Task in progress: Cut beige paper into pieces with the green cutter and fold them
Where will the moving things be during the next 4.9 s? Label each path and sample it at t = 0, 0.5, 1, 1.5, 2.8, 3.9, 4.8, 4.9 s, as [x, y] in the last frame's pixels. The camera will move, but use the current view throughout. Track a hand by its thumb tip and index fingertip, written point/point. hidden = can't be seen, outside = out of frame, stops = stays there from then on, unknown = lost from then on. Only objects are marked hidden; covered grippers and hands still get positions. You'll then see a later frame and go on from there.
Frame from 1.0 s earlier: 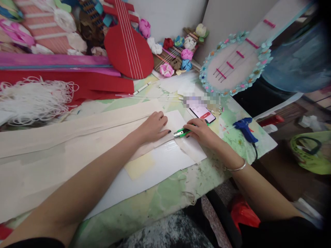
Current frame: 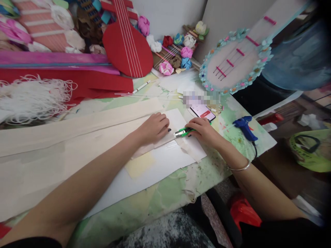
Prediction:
green utility cutter: [185, 131] [186, 132] [187, 134] [190, 135] [189, 137] [185, 137] stops
left hand: [169, 129]/[166, 129] [172, 135]/[168, 133] [171, 133]/[168, 133] [171, 132]/[168, 133] stops
right hand: [188, 132]/[184, 128] [189, 133]/[185, 130] [189, 135]/[186, 131] [192, 137]/[189, 132] [191, 138]/[189, 134] [187, 139]/[185, 135] [190, 140]/[189, 136] [189, 140]/[188, 136]

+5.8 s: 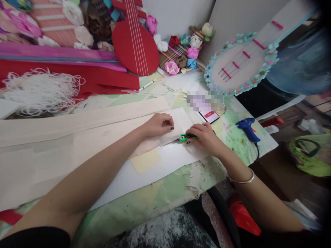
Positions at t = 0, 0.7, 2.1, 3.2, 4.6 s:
green utility cutter: [188, 137] [187, 139] [183, 142] [185, 148] [178, 149]
right hand: [187, 138]/[186, 135] [187, 140]/[186, 137] [184, 144]/[184, 139] [189, 148]/[189, 144] [190, 154]/[190, 150]

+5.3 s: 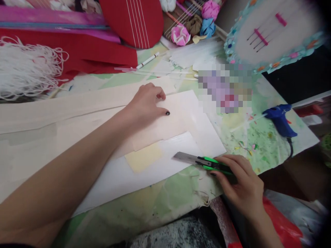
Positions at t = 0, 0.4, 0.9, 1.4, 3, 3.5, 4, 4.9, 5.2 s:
green utility cutter: [208, 163] [223, 161] hidden hidden hidden hidden hidden hidden hidden
gold-handled scissors: hidden hidden hidden hidden [268, 65] [182, 97] [158, 136] [158, 139] [158, 140]
small beige paper piece: hidden hidden [147, 109] [135, 130] [110, 117] [67, 111] [89, 138] [104, 139] [106, 139]
left hand: [168, 112]/[164, 101] [163, 106]/[163, 99] [158, 80]/[158, 81] [116, 141]/[128, 145] [96, 79]/[96, 88] unknown
right hand: [214, 169]/[216, 159] [214, 168]/[216, 159] [216, 168]/[217, 159] [210, 131]/[212, 129] [263, 66]/[261, 65] unknown

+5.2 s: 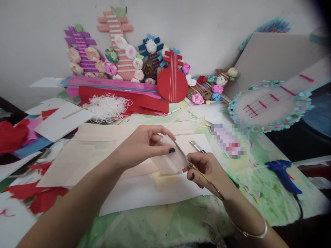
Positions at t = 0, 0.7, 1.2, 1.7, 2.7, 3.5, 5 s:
gold-handled scissors: [191, 164] [193, 158] [190, 159] [191, 160] [193, 159] [191, 158] [194, 157]
small beige paper piece: [170, 158] [170, 159] [170, 161] [170, 164] [167, 169] [170, 163] [171, 164]
left hand: [173, 149]/[176, 142] [175, 147]/[176, 145] [176, 149]/[178, 149] [175, 150]/[179, 148] [177, 150]/[178, 149] [176, 151]/[182, 151] [177, 150]/[179, 153]
right hand: [183, 174]/[189, 176] [180, 179]/[191, 165] [179, 175]/[191, 162] [179, 178]/[190, 163] [180, 174]/[197, 169] [177, 175]/[190, 163] [179, 175]/[192, 164]

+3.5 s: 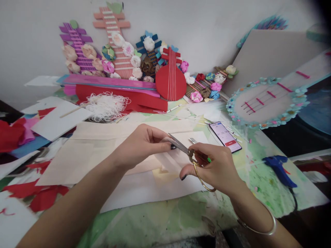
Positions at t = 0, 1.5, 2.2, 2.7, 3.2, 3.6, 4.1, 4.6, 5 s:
gold-handled scissors: [190, 154] [193, 153] [194, 156] [193, 156] [205, 147] [196, 150] [200, 153] [201, 159] [200, 160]
small beige paper piece: [170, 159] [171, 159] [170, 160] [168, 163] [169, 157] [171, 156] [172, 163] [172, 165] [172, 166]
left hand: [175, 147]/[181, 147] [176, 146]/[178, 149] [175, 145]/[174, 152] [176, 149]/[179, 153] [177, 143]/[177, 146] [180, 144]/[176, 144] [182, 158]/[181, 155] stops
right hand: [177, 171]/[189, 158] [178, 170]/[191, 160] [180, 172]/[193, 165] [178, 171]/[194, 167] [191, 157]/[198, 154] [183, 156]/[184, 156] [186, 161]/[189, 157] [190, 169]/[198, 162] [188, 170]/[197, 164]

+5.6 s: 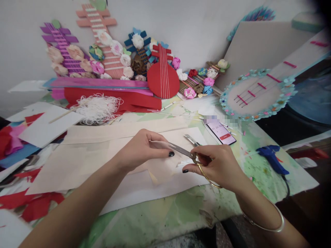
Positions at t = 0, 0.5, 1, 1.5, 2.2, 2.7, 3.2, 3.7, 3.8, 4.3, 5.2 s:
gold-handled scissors: [194, 156] [195, 158] [201, 151] [194, 158] [196, 159] [196, 159] [197, 159] [198, 158] [199, 155] [192, 156] [190, 156]
left hand: [174, 154]/[172, 154] [174, 155]/[171, 154] [175, 153]/[173, 152] [174, 155]/[173, 154] [174, 155]/[173, 153] [174, 155]/[172, 154] [174, 156]/[172, 154] [176, 154]/[174, 154] [175, 152]/[174, 152] [176, 154]/[178, 159] [175, 156]/[182, 158]
right hand: [182, 168]/[194, 164] [183, 171]/[193, 164] [186, 169]/[196, 159] [182, 174]/[192, 163] [184, 176]/[193, 164] [184, 176]/[195, 165] [186, 177]/[196, 167] [187, 173]/[200, 167] [188, 170]/[199, 165] [181, 175]/[192, 164] [179, 173]/[193, 165]

